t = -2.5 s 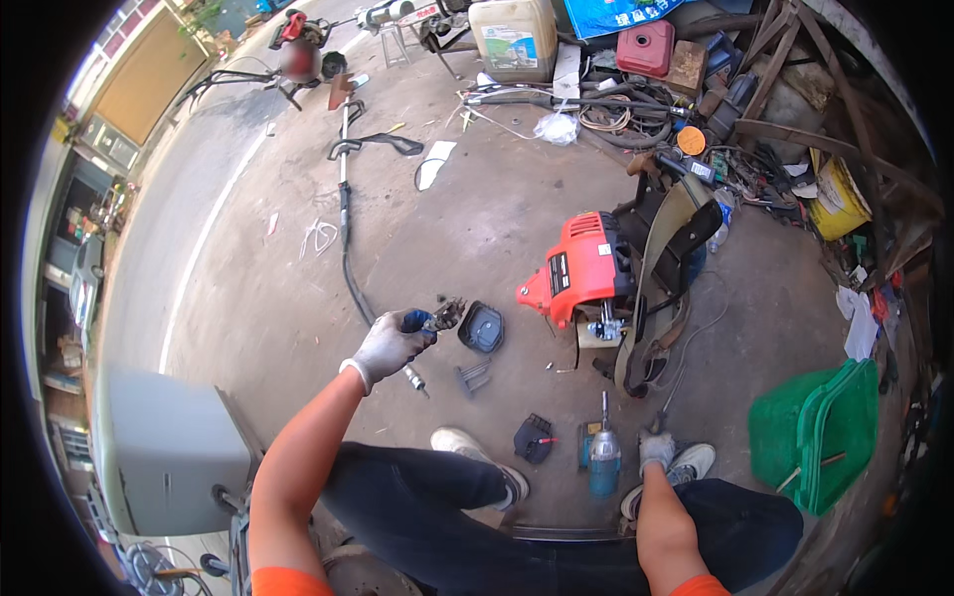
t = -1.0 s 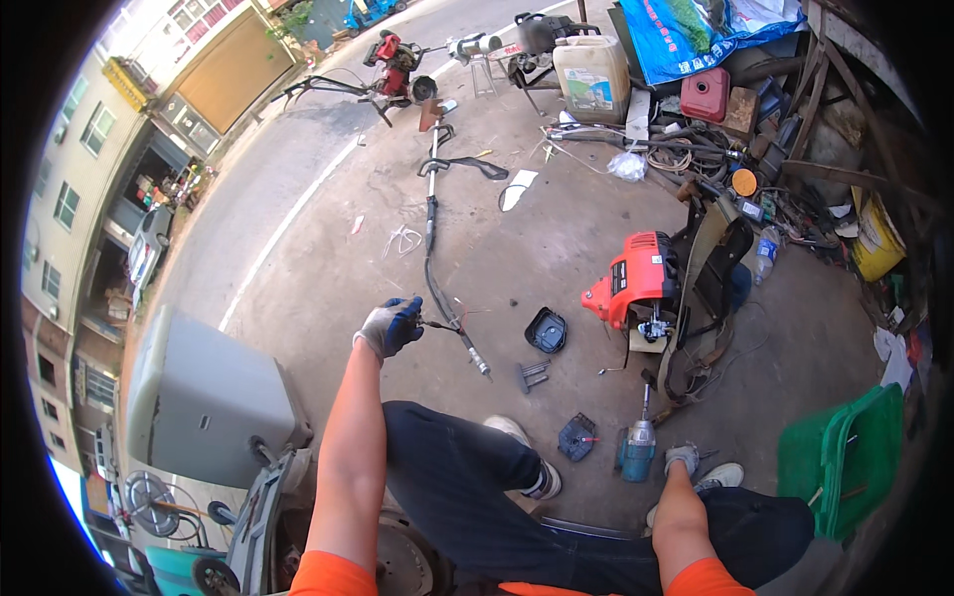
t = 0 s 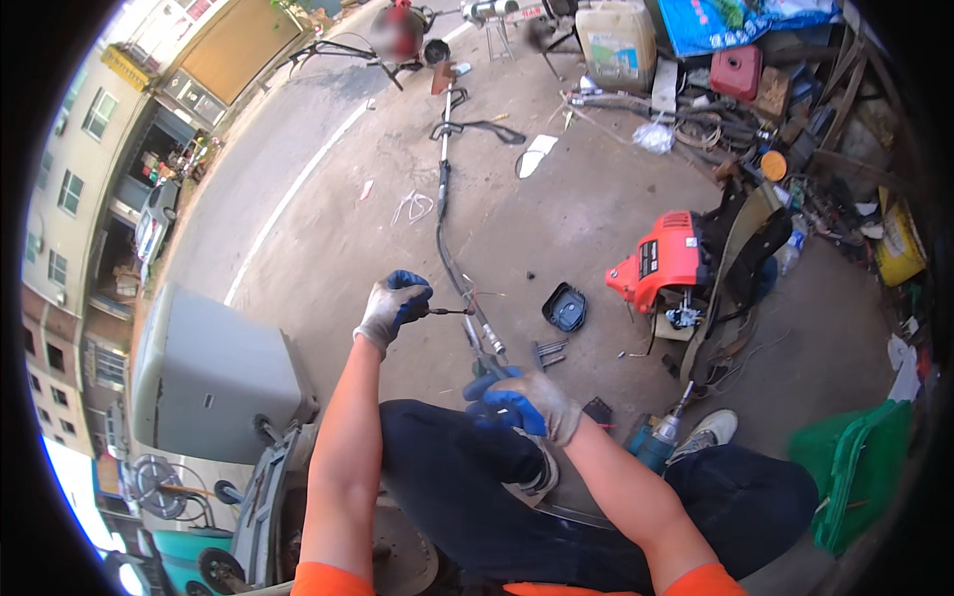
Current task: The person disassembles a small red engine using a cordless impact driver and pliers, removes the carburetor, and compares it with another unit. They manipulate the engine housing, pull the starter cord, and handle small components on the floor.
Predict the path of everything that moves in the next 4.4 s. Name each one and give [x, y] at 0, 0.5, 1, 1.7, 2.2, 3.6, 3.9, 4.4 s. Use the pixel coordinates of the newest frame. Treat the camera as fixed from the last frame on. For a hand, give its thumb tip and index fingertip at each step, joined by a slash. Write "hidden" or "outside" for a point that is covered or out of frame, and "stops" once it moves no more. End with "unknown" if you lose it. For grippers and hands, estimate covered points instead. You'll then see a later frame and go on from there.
old dirty carburetor: [413, 308] [412, 318] [418, 317] [434, 319] [426, 323] [443, 323] stops
needle-nose pliers: [484, 358] [449, 345] [450, 349] [470, 321] [519, 373] [569, 363] stops
thin black throttle cable: [449, 311] [444, 324] [448, 320] [464, 296] [460, 307] [459, 327] stops
left hand: [427, 286]/[425, 287] [420, 306]/[422, 301] [424, 303]/[425, 299] [439, 319]/[440, 301] [436, 321]/[438, 305] [443, 339]/[453, 314] [447, 337]/[459, 314] [456, 337]/[457, 319]
right hand: [492, 392]/[476, 388] [449, 384]/[436, 390] [450, 398]/[444, 400] [464, 366]/[454, 364] [512, 392]/[520, 386] [467, 330]/[468, 325] [470, 339]/[468, 331] [472, 337]/[474, 329]

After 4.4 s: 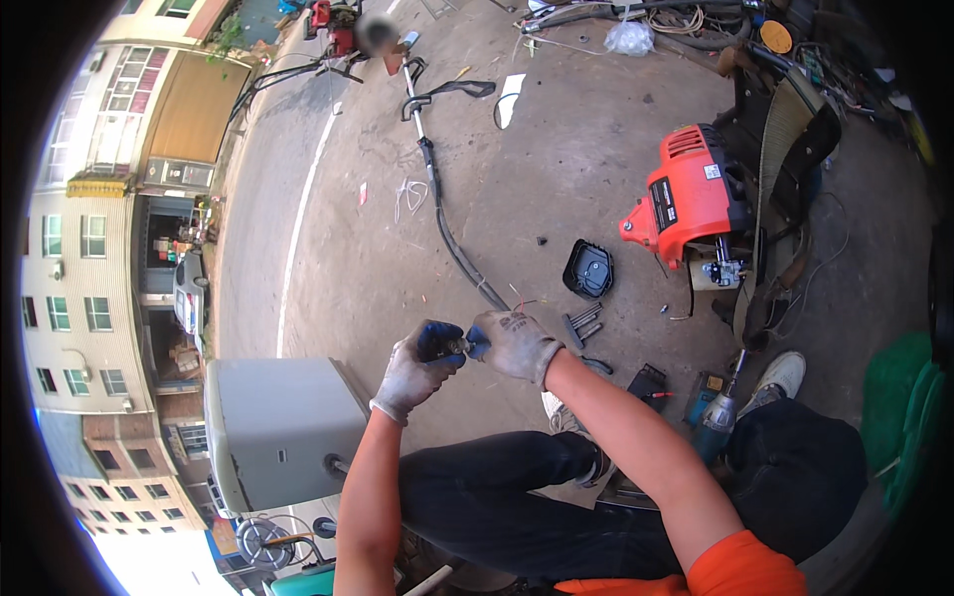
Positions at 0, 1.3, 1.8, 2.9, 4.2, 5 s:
left hand: [461, 360]/[457, 339] [454, 357]/[452, 335] [454, 354]/[457, 330] [451, 355]/[451, 331] [452, 338]/[459, 347] [450, 336]/[460, 343]
right hand: [483, 349]/[483, 338] [466, 360]/[467, 337] [464, 353]/[473, 341] [474, 347]/[473, 338] [485, 339]/[481, 331] [485, 338]/[485, 334]

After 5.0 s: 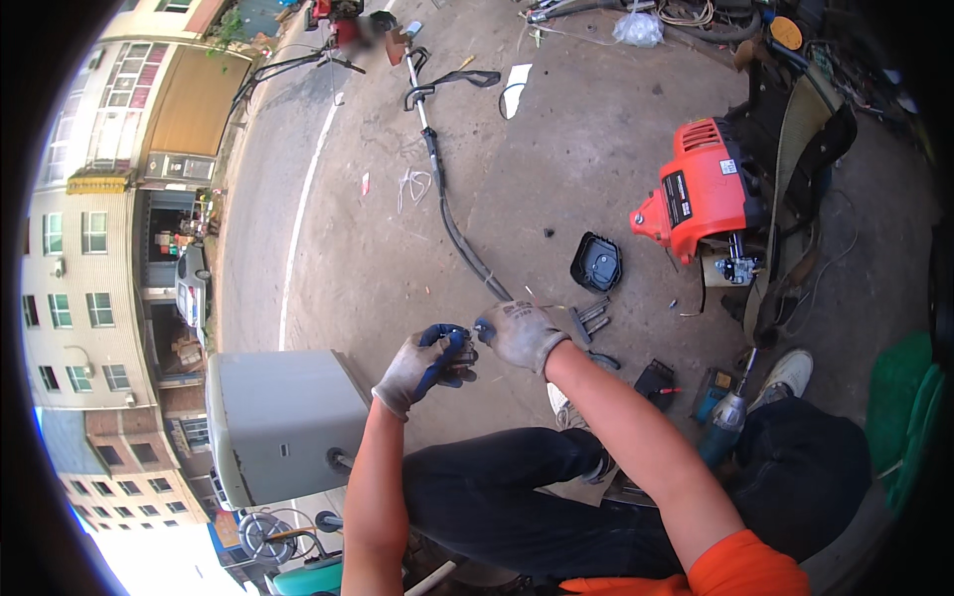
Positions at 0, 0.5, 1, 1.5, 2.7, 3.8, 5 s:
old dirty carburetor: [458, 353] [442, 338] [549, 445] [596, 433] [626, 437] [640, 416] [735, 454]
thin black throttle cable: [479, 329] [521, 336] hidden hidden hidden hidden [612, 363]
left hand: [457, 330]/[467, 337] [402, 330]/[458, 295] [514, 413]/[574, 387] [553, 413]/[609, 385] [584, 407]/[640, 390] [596, 389]/[654, 364] [707, 468]/[731, 456]
right hand: [492, 333]/[492, 328] [512, 364]/[506, 346] [610, 361]/[610, 351] [669, 367]/[663, 343] [685, 497]/[672, 440] [687, 485]/[678, 420] [730, 490]/[745, 430]

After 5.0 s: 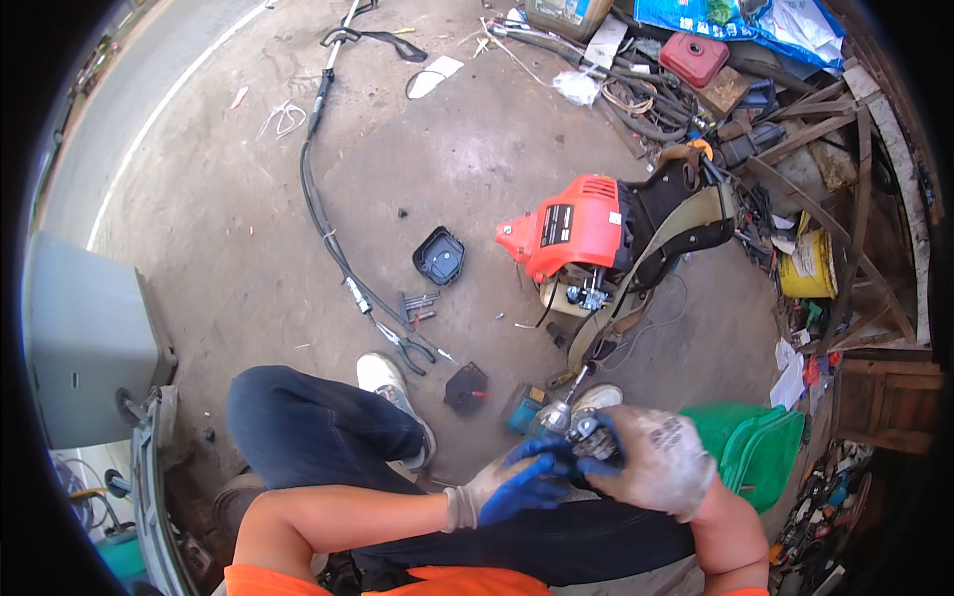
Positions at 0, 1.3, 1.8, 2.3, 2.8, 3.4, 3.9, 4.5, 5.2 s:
old dirty carburetor: [593, 440] [690, 362] [701, 366] [696, 364] [688, 368] [653, 371] [629, 369] [613, 367] [610, 367]
shiny silver carburetor: [587, 297] [587, 297] [587, 298] [589, 306] [572, 330] [575, 326] stops
left hand: [542, 462]/[560, 455] [560, 351]/[554, 336] [582, 299]/[582, 293] [581, 313]/[581, 308] [563, 349]/[555, 314] [571, 357]/[572, 322] [573, 356]/[584, 326] stops
right hand: [590, 471]/[603, 419] [680, 395]/[703, 347] [690, 396]/[712, 350] [685, 398]/[702, 351] [680, 400]/[695, 355] [659, 395]/[667, 365] [641, 389]/[633, 348] [623, 390]/[614, 348] [620, 387]/[610, 346]

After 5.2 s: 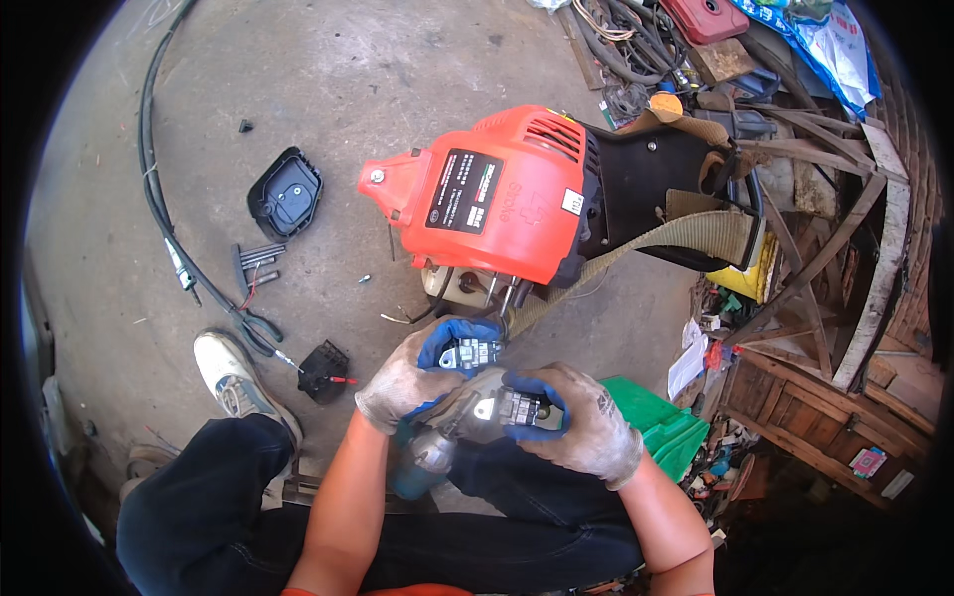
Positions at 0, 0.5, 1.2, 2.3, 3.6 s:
old dirty carburetor: [516, 408] [516, 408] [519, 406] [538, 408] [604, 385]
left hand: [460, 385]/[489, 335] [462, 384]/[490, 333] [466, 383]/[491, 333] [466, 381]/[493, 330] [475, 381]/[489, 311]
right hand: [525, 436]/[519, 380] [524, 437]/[519, 380] [527, 434]/[520, 379] [541, 437]/[538, 379] [612, 412]/[597, 348]

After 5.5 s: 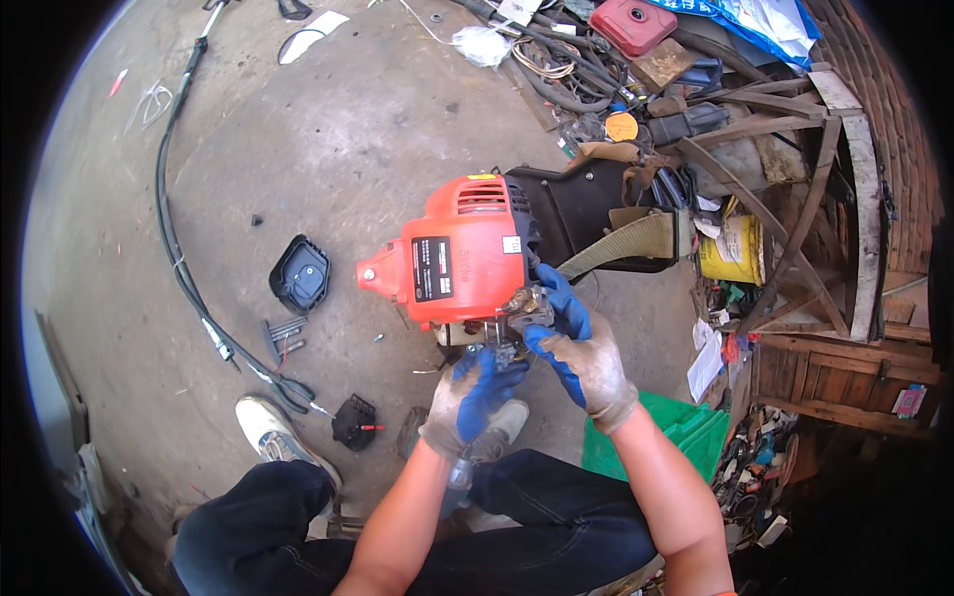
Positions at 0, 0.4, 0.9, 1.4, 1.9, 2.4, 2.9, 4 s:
old dirty carburetor: [529, 310] [526, 310] [524, 309] [570, 357] [516, 481] [474, 498] [476, 494] [479, 516]
shiny silver carburetor: [499, 356] [477, 331] [464, 318] [500, 357] stops
left hand: [485, 354]/[504, 349] [486, 342]/[499, 331] [468, 326]/[479, 320] [487, 427]/[472, 354] [491, 530]/[489, 454] [443, 537]/[425, 452] [463, 541]/[441, 461] [475, 554]/[444, 496]
right hand: [537, 341]/[541, 275] [532, 342]/[538, 278] [533, 334]/[531, 277] [581, 394]/[563, 345] [550, 509]/[508, 481] [538, 543]/[488, 526] [534, 522]/[488, 507] [526, 527]/[477, 500]

